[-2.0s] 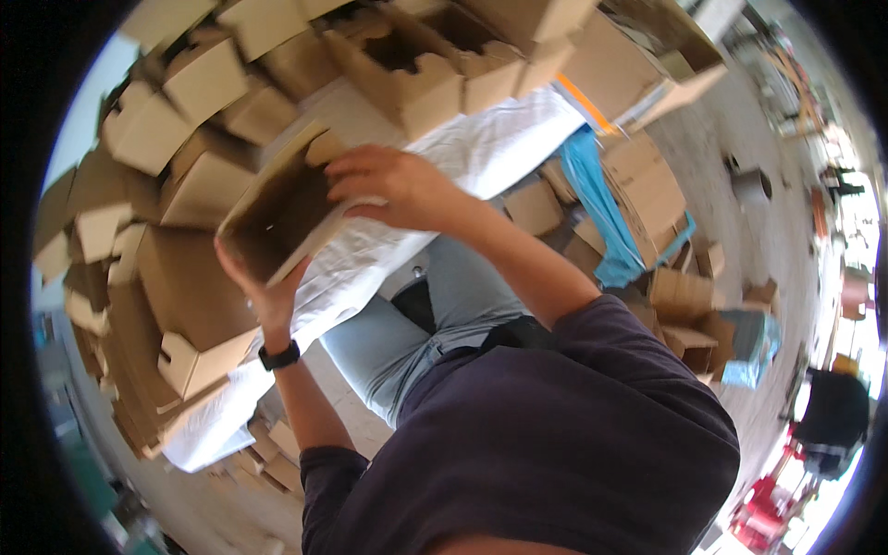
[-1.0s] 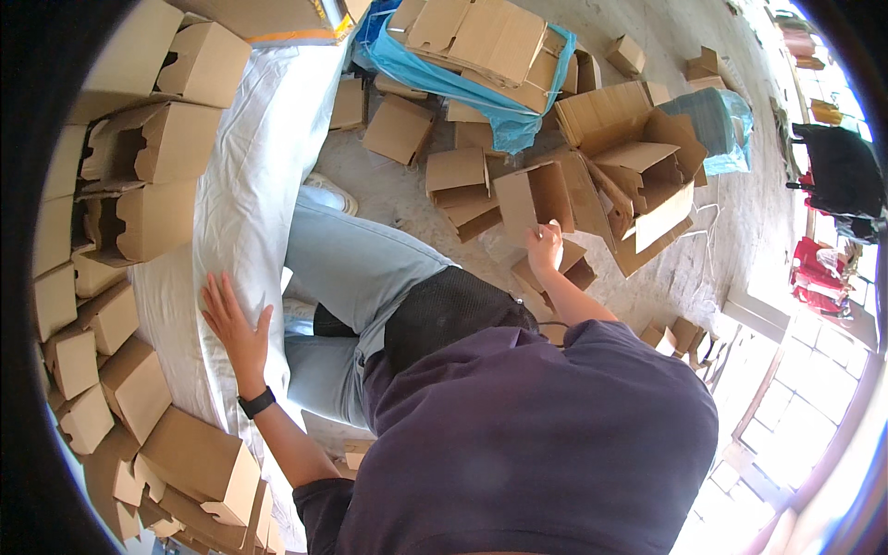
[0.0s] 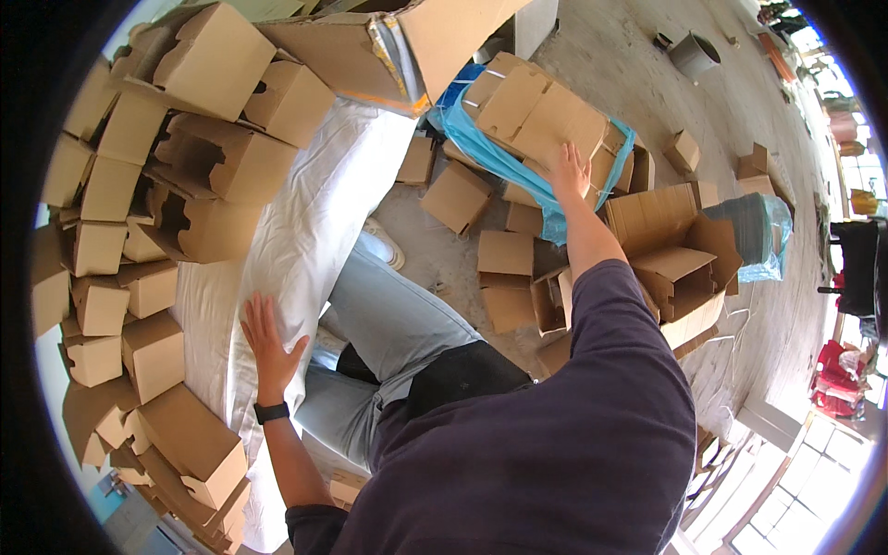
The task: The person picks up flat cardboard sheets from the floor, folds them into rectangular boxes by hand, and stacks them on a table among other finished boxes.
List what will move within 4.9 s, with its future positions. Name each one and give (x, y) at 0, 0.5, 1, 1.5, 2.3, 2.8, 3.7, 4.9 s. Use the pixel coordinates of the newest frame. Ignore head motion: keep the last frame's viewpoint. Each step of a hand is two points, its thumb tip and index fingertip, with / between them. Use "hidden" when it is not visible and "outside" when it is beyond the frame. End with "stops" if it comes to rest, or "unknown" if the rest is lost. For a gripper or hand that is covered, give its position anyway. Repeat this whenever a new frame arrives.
folding brown cardboard box: (545, 118) (545, 127) (356, 221) (227, 363) (226, 357) (224, 330) (185, 347) (170, 409)
left hand: (307, 337)/(266, 298) (313, 333)/(271, 294) (258, 351)/(250, 312) (238, 425)/(224, 414) (201, 419)/(192, 411) (241, 395)/(238, 380) (201, 391)/(198, 361) (170, 436)/(150, 423)
right hand: (549, 170)/(563, 145) (601, 194)/(603, 187) (446, 224)/(431, 215) (297, 340)/(291, 324) (250, 302)/(235, 264) (222, 282)/(219, 267) (194, 374)/(194, 346) (183, 331)/(155, 314)

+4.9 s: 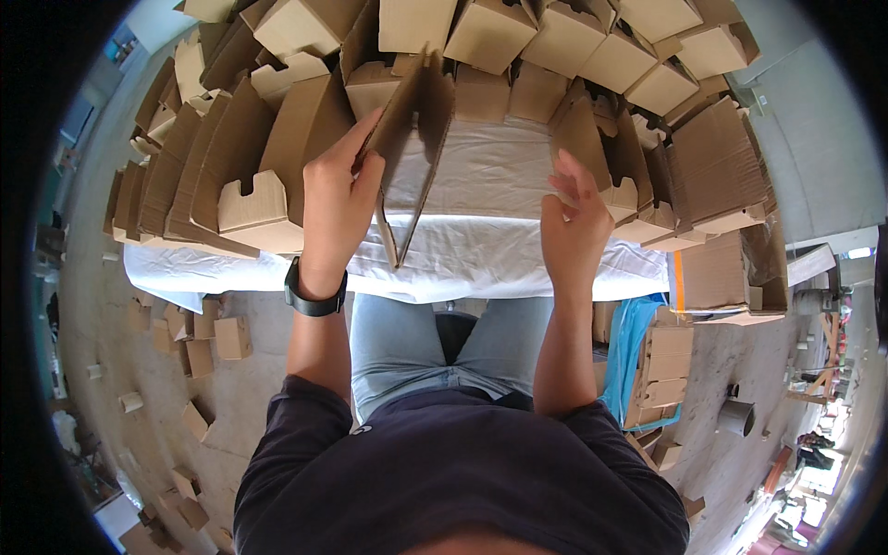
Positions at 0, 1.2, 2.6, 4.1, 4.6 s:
folding brown cardboard box: (411, 155) (468, 173) (487, 168) stops
left hand: (372, 157)/(381, 118) (383, 206)/(412, 159) (466, 252)/(450, 242) (471, 239)/(453, 229) (470, 246)/(451, 234)
right hand: (552, 198)/(560, 156) (527, 202)/(541, 205) (546, 160)/(524, 139) (487, 151)/(477, 134) (544, 180)/(519, 156)

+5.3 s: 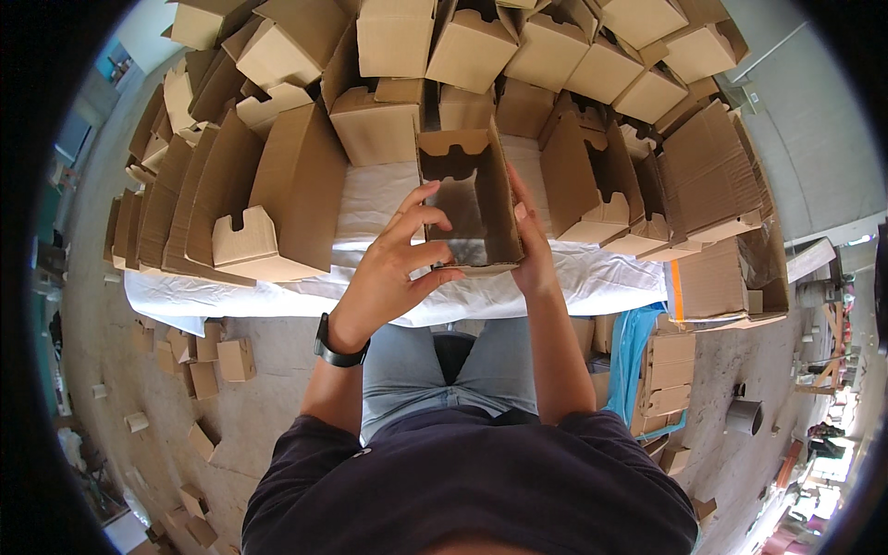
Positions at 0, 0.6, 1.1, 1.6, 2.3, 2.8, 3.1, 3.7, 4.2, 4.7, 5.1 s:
left hand: (457, 277)/(437, 266) (459, 276)/(437, 265) (460, 268)/(440, 257) (461, 273)/(439, 262) (461, 269)/(439, 257) (459, 267)/(437, 257) (460, 263)/(438, 256) (459, 268)/(443, 255) (452, 282)/(456, 229) (445, 276)/(455, 228) (456, 293)/(410, 204)
right hand: (517, 203)/(504, 165) (507, 198)/(510, 148) (473, 184)/(476, 170) (499, 130)/(487, 107) (465, 150)/(474, 121) (459, 154)/(482, 132) (462, 161)/(491, 125) (498, 274)/(504, 240) (488, 273)/(492, 254) (493, 258)/(522, 228) (489, 253)/(504, 216)

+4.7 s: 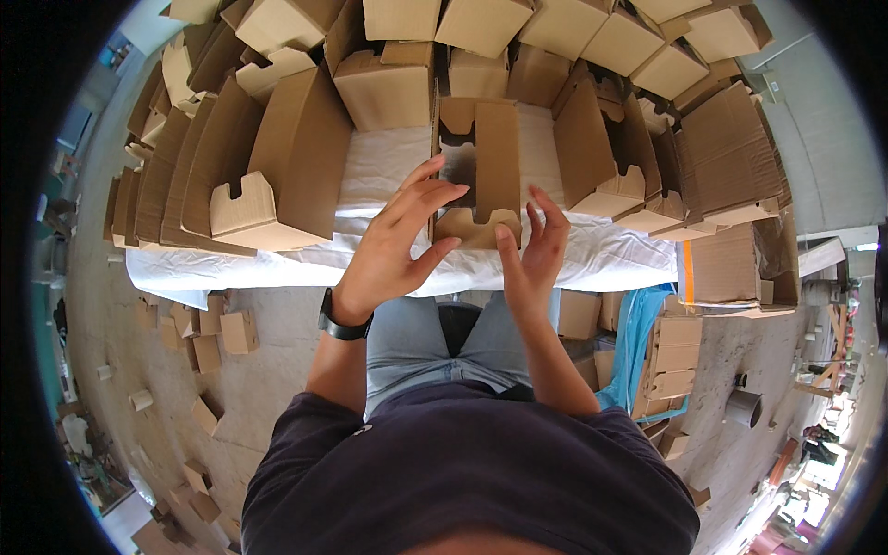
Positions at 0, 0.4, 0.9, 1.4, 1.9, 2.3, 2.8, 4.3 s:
folding brown cardboard box: (477, 173) (473, 176) (480, 176) (474, 177) (472, 177) (464, 176) (443, 170) (436, 179)
left hand: (452, 243)/(463, 193) (462, 261)/(415, 167) (474, 279)/(444, 174) (446, 216)/(424, 150) (504, 266)/(470, 166) (500, 261)/(466, 165) (430, 200)/(433, 142) (405, 205)/(409, 182)
right hand: (502, 226)/(534, 196) (498, 221)/(515, 183) (502, 224)/(524, 188) (497, 226)/(518, 188) (496, 227)/(519, 187) (493, 223)/(510, 186) (472, 233)/(491, 185) (479, 219)/(470, 207)

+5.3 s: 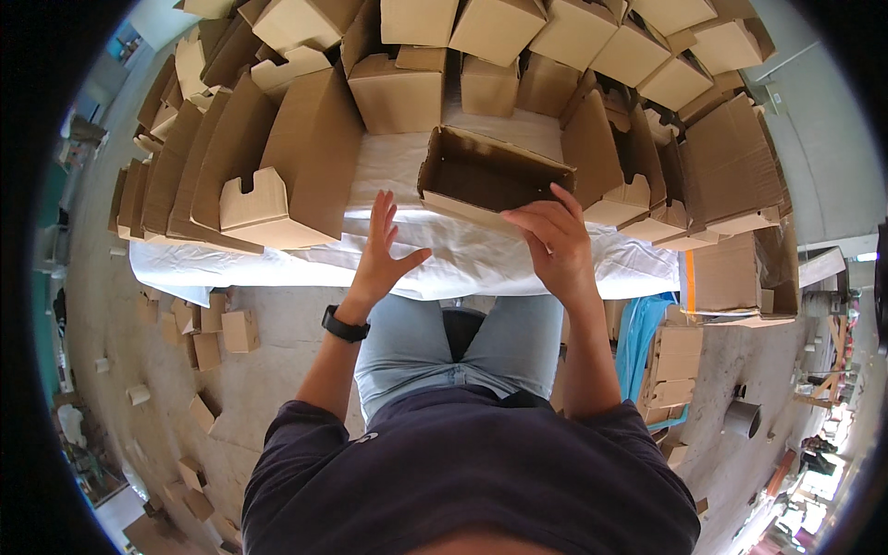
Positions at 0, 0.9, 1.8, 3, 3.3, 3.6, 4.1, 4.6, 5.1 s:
folding brown cardboard box: (495, 178) (492, 178) (481, 192) (552, 385) (566, 378) (567, 383) (589, 372) stops
left hand: (427, 252)/(382, 192) (456, 241)/(436, 177) (452, 254)/(411, 175) (524, 361)/(542, 350) (523, 357)/(540, 346) unknown
right hand: (528, 227)/(510, 213) (504, 252)/(536, 200) (530, 247)/(538, 238) (531, 398)/(525, 398) (552, 393)/(548, 393) (560, 400)/(554, 401) (643, 401)/(646, 415) (641, 392)/(643, 407) (664, 420)/(659, 422)

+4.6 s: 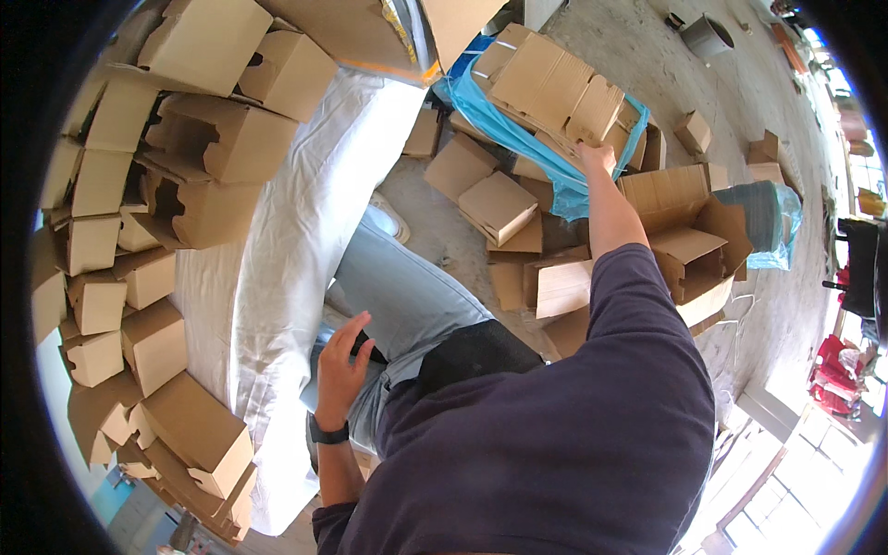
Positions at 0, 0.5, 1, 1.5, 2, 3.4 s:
flat cardboard box blank: (558, 92) (565, 101) (559, 159) (309, 388) (239, 360) (187, 364)
left hand: (371, 343)/(368, 318) (367, 341)/(364, 317) (369, 338)/(364, 313) (310, 380)/(288, 358) (256, 384)/(251, 377) (190, 425)/(165, 426)
right hand: (578, 145)/(601, 150) (627, 144)/(627, 148) (643, 184)/(642, 168) (388, 265)/(376, 227) (271, 266)/(263, 249) (171, 302)/(149, 278)

